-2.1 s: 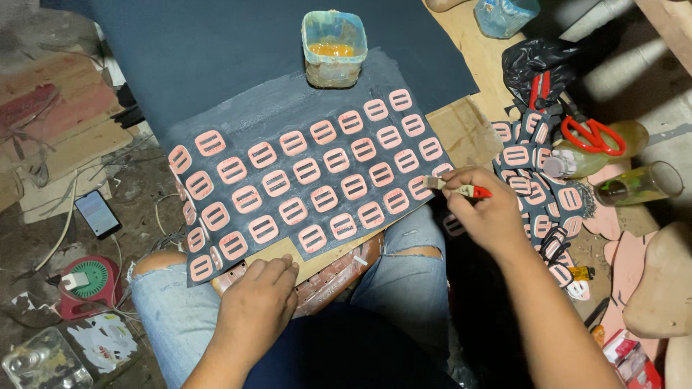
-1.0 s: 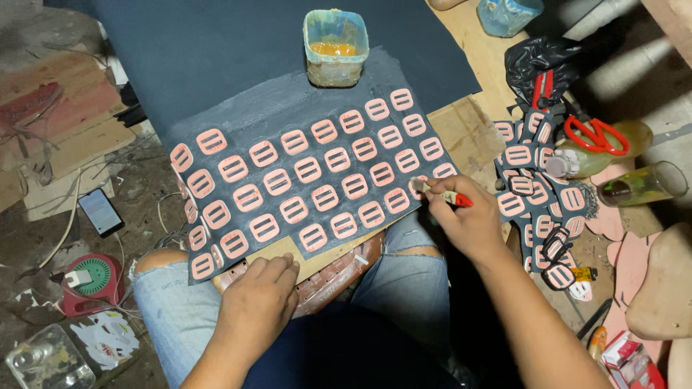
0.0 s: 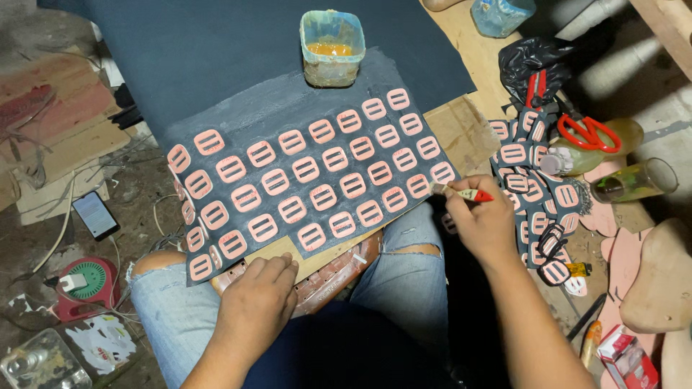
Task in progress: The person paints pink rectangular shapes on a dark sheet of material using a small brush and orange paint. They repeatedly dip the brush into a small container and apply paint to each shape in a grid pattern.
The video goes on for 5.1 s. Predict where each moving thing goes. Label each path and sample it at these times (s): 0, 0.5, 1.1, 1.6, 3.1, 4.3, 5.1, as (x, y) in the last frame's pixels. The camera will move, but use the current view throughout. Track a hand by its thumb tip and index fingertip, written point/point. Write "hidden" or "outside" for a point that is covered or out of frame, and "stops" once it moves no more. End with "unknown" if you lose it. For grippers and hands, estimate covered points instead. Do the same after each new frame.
small paintbrush with red-tipped wooden handle: (461, 193) (436, 195) (442, 90) (361, 24) (445, 129) (485, 182) (477, 192)
right hand: (450, 192)/(459, 188) (427, 199)/(434, 193) (441, 95)/(440, 87) (354, 29)/(364, 21) (434, 136)/(453, 133) (472, 186)/(477, 181) (466, 193)/(469, 186)

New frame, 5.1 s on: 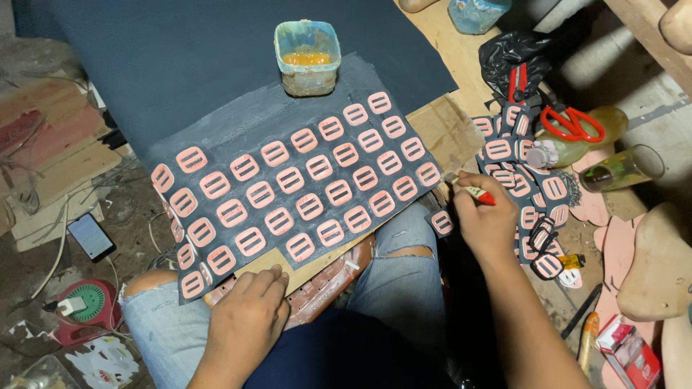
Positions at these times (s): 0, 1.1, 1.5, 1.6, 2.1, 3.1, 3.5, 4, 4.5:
small paintbrush with red-tipped wooden handle: (468, 189) (469, 162) (453, 174) (445, 179) (469, 165) (448, 172) (449, 153) (443, 183) (474, 156)
right hand: (458, 191)/(460, 184) (456, 168)/(455, 162) (444, 183)/(446, 175) (441, 182)/(443, 173) (459, 172)/(458, 163) (439, 176)/(442, 168) (438, 158)/(443, 149) (436, 191)/(434, 181) (460, 165)/(461, 157)

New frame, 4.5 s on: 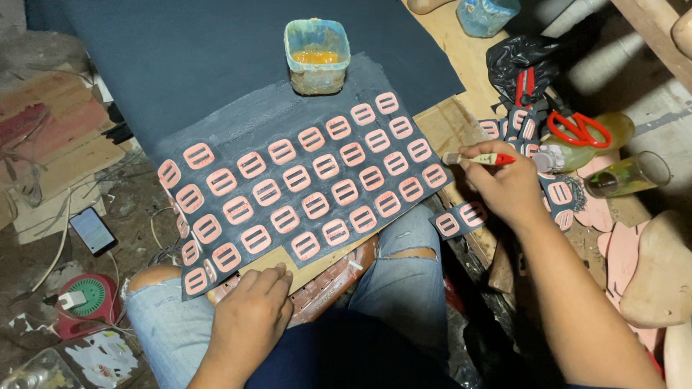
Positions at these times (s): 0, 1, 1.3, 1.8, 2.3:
small paintbrush with red-tipped wooden handle: (479, 159) (476, 158) (421, 75) (348, 15) (434, 145)
left hand: (287, 301)/(290, 274) (288, 299)/(290, 274) (291, 300)/(294, 273) (300, 295)/(303, 279) (291, 298)/(292, 279)
right hand: (465, 168)/(466, 159) (462, 157)/(464, 156) (408, 79)/(414, 65) (341, 19)/(352, 10) (425, 143)/(427, 141)

